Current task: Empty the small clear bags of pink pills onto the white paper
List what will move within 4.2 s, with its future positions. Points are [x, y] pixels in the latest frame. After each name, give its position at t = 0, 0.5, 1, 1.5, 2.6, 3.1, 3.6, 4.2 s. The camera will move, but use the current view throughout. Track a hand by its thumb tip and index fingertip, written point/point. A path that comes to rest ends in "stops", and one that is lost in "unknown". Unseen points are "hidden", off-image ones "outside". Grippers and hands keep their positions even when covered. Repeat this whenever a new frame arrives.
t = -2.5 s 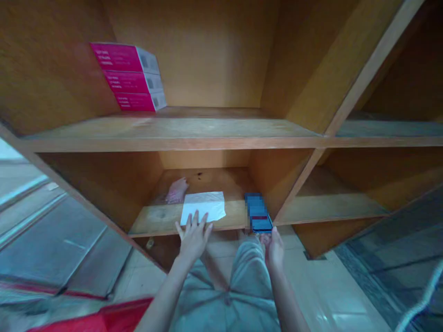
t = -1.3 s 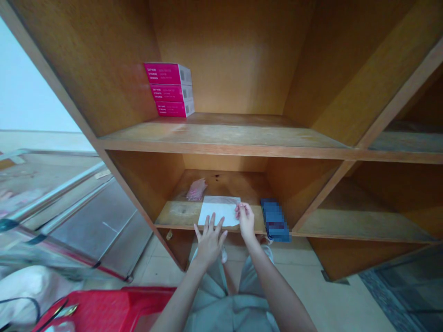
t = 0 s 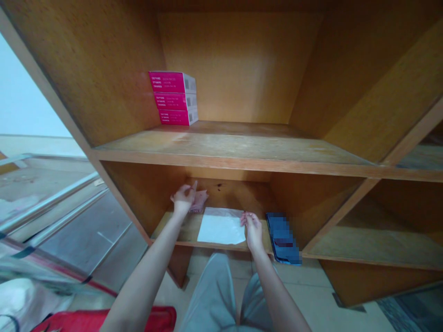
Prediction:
small clear plastic pill bag: [198, 198] [209, 202] [212, 205] [211, 209] [209, 218] [208, 217] stops
left hand: [194, 190]/[194, 190] [199, 197]/[201, 197] [208, 215]/[202, 206] [202, 216]/[198, 211] [210, 216]/[209, 219] [207, 215]/[208, 218] [205, 218]/[205, 221] [203, 216]/[201, 220]
right hand: [248, 214]/[244, 217] [233, 210]/[233, 206] [223, 207]/[223, 207] [222, 209]/[221, 209] [213, 217]/[210, 221] stops

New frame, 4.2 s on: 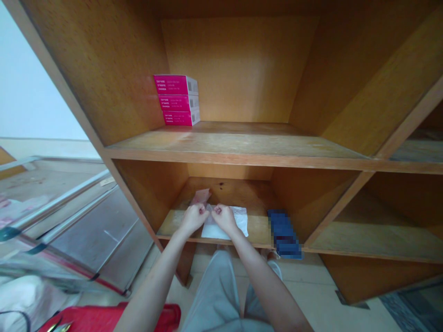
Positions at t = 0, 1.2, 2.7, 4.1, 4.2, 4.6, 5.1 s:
left hand: [206, 213]/[205, 217] [194, 204]/[194, 214] [205, 216]/[204, 206] [204, 218]/[204, 210] [205, 219]/[206, 210] [207, 218]/[208, 210] [210, 219]/[210, 206]
right hand: [214, 212]/[212, 214] [213, 207]/[212, 209] [210, 213]/[208, 211] [222, 204]/[216, 199] stops

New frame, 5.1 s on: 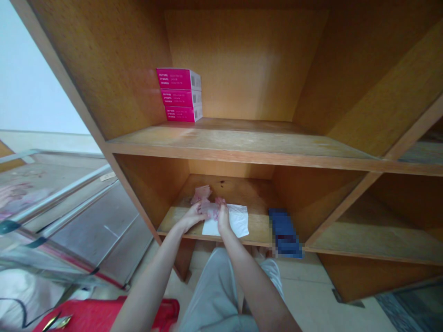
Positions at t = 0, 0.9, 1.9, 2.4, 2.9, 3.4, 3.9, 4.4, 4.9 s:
small clear plastic pill bag: [209, 210] [211, 209] [209, 210] [206, 211] [210, 206] [213, 208] [217, 208] [215, 216] [215, 220]
left hand: [211, 216]/[211, 204] [211, 215]/[210, 204] [211, 214]/[210, 202] [208, 214]/[209, 204] [214, 213]/[210, 197] [209, 216]/[205, 205] [202, 213]/[199, 202] [210, 208]/[211, 207] [209, 211]/[209, 210]
right hand: [222, 202]/[216, 197] [223, 203]/[218, 198] [229, 204]/[227, 196] [229, 202]/[225, 198] [221, 206]/[217, 206] [226, 204]/[224, 204] [225, 202]/[224, 203] [218, 206]/[218, 209] [219, 209]/[219, 213]

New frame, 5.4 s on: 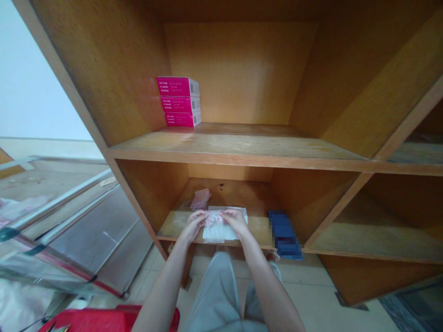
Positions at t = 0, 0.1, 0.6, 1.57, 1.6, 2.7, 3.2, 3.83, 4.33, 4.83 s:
small clear plastic pill bag: [215, 224] [214, 225] [212, 230] [212, 232] [212, 232] [212, 231] [215, 227] [216, 219] [236, 203] [248, 200]
right hand: [219, 213]/[219, 218] [219, 214]/[219, 219] [216, 215]/[215, 216] [211, 216]/[212, 216] [211, 216]/[212, 216] [212, 216]/[212, 216] [218, 213]/[217, 214] [226, 209]/[225, 201] [239, 200]/[239, 198] [251, 199]/[248, 198]

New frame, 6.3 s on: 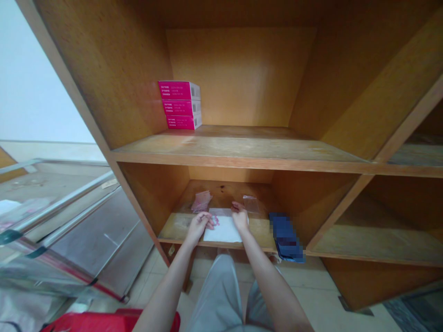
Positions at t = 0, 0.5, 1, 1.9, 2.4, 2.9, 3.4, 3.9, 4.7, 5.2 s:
small clear plastic pill bag: [201, 201] [201, 201] [201, 201] [201, 201] [201, 201] [204, 200] [201, 194] [204, 207] [204, 210] [203, 210]
left hand: [211, 215]/[211, 217] [212, 215]/[212, 217] [212, 216]/[212, 218] [205, 214]/[207, 215] [208, 207]/[205, 198] [203, 200]/[203, 198] [192, 192]/[190, 192] [198, 207]/[192, 201] [204, 210]/[205, 210] [203, 210]/[205, 210]
right hand: [233, 208]/[231, 203] [233, 209]/[231, 204] [234, 211]/[232, 205] [235, 212]/[232, 207] [235, 212]/[232, 207] [235, 212]/[232, 207] [236, 210]/[233, 205] [217, 207]/[215, 209] [208, 209]/[206, 213] [206, 211]/[204, 212]

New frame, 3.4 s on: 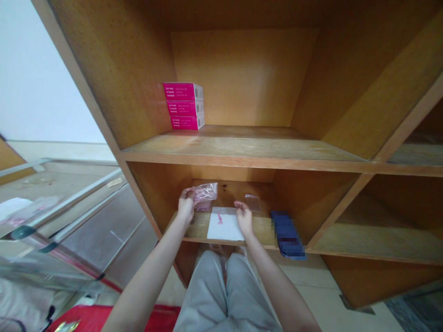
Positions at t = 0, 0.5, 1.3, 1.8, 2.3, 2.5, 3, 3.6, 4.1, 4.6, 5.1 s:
small clear plastic pill bag: [205, 193] [208, 205] [208, 208] [206, 208] [207, 208] [207, 207] [208, 207] [208, 208] [205, 207] [201, 204] [200, 211]
left hand: [195, 191]/[193, 190] [201, 205]/[196, 199] [207, 208]/[209, 208] [207, 208]/[209, 208] [207, 211]/[208, 212] [206, 211]/[208, 214] [206, 210]/[207, 212] [203, 208]/[204, 208] [199, 209]/[198, 204] [204, 218]/[203, 210] [208, 216]/[207, 203]
right hand: [238, 208]/[235, 204] [220, 206]/[218, 207] [212, 207]/[209, 211] [210, 209]/[208, 210] [212, 211]/[208, 213] [211, 211]/[208, 212] [214, 208]/[214, 210] [214, 207]/[210, 207] [212, 208]/[210, 206] [208, 205]/[206, 204] [208, 210]/[205, 209]

